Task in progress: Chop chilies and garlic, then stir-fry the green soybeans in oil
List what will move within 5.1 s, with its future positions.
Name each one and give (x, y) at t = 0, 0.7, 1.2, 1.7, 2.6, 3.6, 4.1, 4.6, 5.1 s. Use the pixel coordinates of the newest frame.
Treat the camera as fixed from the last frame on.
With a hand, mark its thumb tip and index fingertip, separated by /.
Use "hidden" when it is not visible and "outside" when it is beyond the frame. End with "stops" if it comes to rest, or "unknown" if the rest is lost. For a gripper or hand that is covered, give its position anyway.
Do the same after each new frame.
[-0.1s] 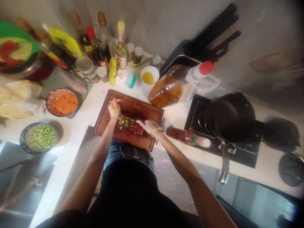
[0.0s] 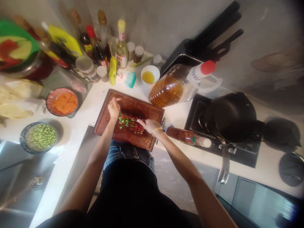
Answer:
black cleaver: (133, 118) (132, 119) (133, 119) (138, 116) (134, 125) (134, 127) (133, 133) (133, 131) (135, 123)
right hand: (137, 119)/(144, 128) (135, 121)/(143, 130) (136, 121)/(143, 129) (140, 119)/(146, 126) (139, 126)/(143, 131) (137, 129)/(142, 134) (137, 136)/(143, 142) (137, 133)/(143, 139) (139, 126)/(145, 134)

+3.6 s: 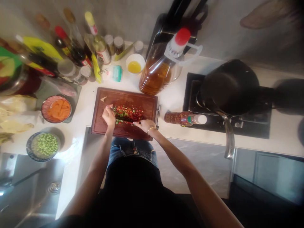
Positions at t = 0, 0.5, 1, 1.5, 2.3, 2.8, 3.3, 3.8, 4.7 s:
black cleaver: (129, 120) (130, 127) (129, 125) (129, 116) (131, 111) (131, 115) (135, 116) (135, 117) (135, 124)
small pale vegetable slice: (104, 99) (104, 99) (104, 99) (104, 99) (104, 99) (104, 99) (102, 98) (125, 125) (118, 109)
left hand: (106, 105)/(112, 105) (105, 112)/(112, 111) (107, 108)/(113, 108) (104, 101)/(112, 101) (104, 109)/(100, 102) (103, 125)/(100, 121) (102, 101)/(104, 97) (127, 128)/(129, 123) (119, 110)/(116, 103)
right hand: (132, 121)/(140, 126) (133, 128)/(142, 133) (133, 125)/(141, 131) (133, 118)/(142, 125) (141, 114)/(144, 126) (139, 122)/(145, 130) (142, 122)/(139, 133) (140, 124)/(133, 133) (136, 137)/(135, 142)

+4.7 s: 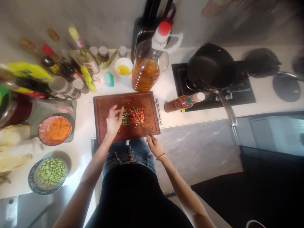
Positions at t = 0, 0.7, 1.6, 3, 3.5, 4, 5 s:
black cleaver: (141, 122) (136, 130) (147, 127) hidden hidden hidden (159, 114)
small white bowl: hidden hidden hidden hidden (196, 119) (193, 129) (175, 147)
pull-out dish drawer: hidden hidden hidden hidden (200, 126) (206, 135) (214, 126)
small pale vegetable slice: (122, 110) (138, 124) (114, 115) hidden hidden hidden (139, 120)
left hand: (122, 112)/(117, 106) (137, 128)/(138, 121) (111, 118)/(104, 112) (194, 144)/(191, 144) (199, 127)/(199, 126) (194, 133)/(196, 129) (174, 154)/(171, 147)
right hand: (145, 135)/(146, 141) (139, 140)/(141, 136) (151, 134)/(148, 137) (200, 117)/(197, 117) (197, 125)/(195, 126) (200, 137)/(196, 138) (190, 137)/(188, 138)

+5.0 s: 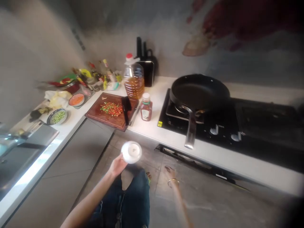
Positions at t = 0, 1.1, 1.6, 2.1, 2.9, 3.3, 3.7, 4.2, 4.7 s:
black cleaver: (127, 109) (121, 100) (118, 108) (117, 112) (110, 108) (110, 108) (109, 107) (104, 102) (101, 87)
small white bowl: (132, 152) (108, 86) (115, 90) stops
chopped red and green chilies: (111, 110) (111, 110) (111, 110) (111, 110) (111, 110) (111, 110) (115, 108) (110, 102) (105, 101)
small pale vegetable slice: (104, 98) hidden hidden hidden (104, 94) (104, 96) (110, 103) (104, 94) (115, 90)
left hand: (124, 153)/(127, 148) (106, 92)/(110, 87) (112, 95)/(117, 93) (115, 98)/(120, 95) (106, 98)/(107, 93) (106, 99)/(108, 95) (111, 104)/(114, 100) (103, 97)/(106, 92) (113, 95)/(117, 90)
right hand: (160, 160)/(159, 162) (126, 115)/(130, 113) (124, 124)/(127, 122) (114, 128)/(115, 133) (108, 123)/(109, 128) (108, 123)/(109, 127) (107, 123)/(108, 126) (103, 119)/(105, 123) (106, 99)/(109, 105)

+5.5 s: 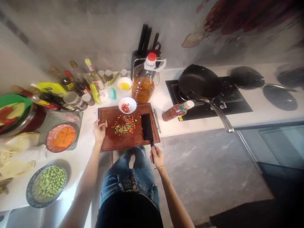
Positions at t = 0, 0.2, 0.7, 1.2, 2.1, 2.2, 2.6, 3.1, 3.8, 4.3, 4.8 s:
black cleaver: (148, 130) (146, 134) (134, 132) (141, 128) (140, 118) (140, 119) (150, 131) (141, 130) (135, 135) (138, 117) (139, 119)
chopped red and green chilies: (125, 125) (125, 125) (129, 125) (136, 122) (126, 107) stops
small pale vegetable slice: (106, 124) (111, 127) (127, 127) (129, 123) (124, 105) (120, 107) (109, 114) (123, 118) (127, 123) (133, 111) (129, 104)
left hand: (104, 125)/(99, 120) (109, 129)/(106, 124) (126, 129)/(124, 122) (125, 126)/(122, 118) (124, 105)/(123, 99) (119, 109)/(117, 102) (107, 115)/(105, 110) (120, 119)/(120, 112) (123, 125)/(121, 117) (130, 118)/(133, 110) (125, 105)/(128, 98)
right hand: (152, 147)/(152, 152) (150, 150)/(148, 154) (138, 148)/(136, 150) (148, 146)/(143, 146) (147, 132)/(149, 137) (150, 135)/(152, 141) (153, 148)/(150, 150) (144, 146)/(143, 149) (142, 153)/(137, 155) (144, 125)/(142, 131) (148, 129)/(147, 134)

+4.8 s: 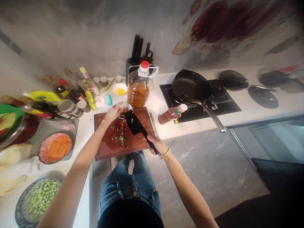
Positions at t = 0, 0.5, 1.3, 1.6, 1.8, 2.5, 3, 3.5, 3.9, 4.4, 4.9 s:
black cleaver: (135, 124) (143, 135) (133, 137) (135, 141) (133, 142) (127, 141) (126, 140) (126, 140) (128, 140) (126, 137) (134, 129)
small pale vegetable slice: (125, 110) (112, 119) (118, 129) (107, 135) (112, 139) (119, 141) (118, 147) (110, 128) (121, 125) (123, 125) (129, 129)
left hand: (121, 110)/(124, 103) (111, 121)/(108, 114) (115, 130)/(113, 122) (106, 138)/(100, 132) (111, 141)/(105, 136) (118, 141)/(114, 136) (117, 148)/(112, 143) (109, 128)/(106, 123) (118, 127)/(116, 121) (121, 127)/(118, 120) (124, 132)/(124, 125)
right hand: (145, 133)/(144, 139) (149, 153)/(147, 156) (144, 151)/(142, 154) (142, 160)/(140, 163) (137, 160)/(136, 165) (127, 159)/(126, 161) (127, 158)/(125, 160) (126, 158)/(125, 161) (129, 158)/(127, 159) (128, 155)/(127, 159) (142, 145)/(138, 148)

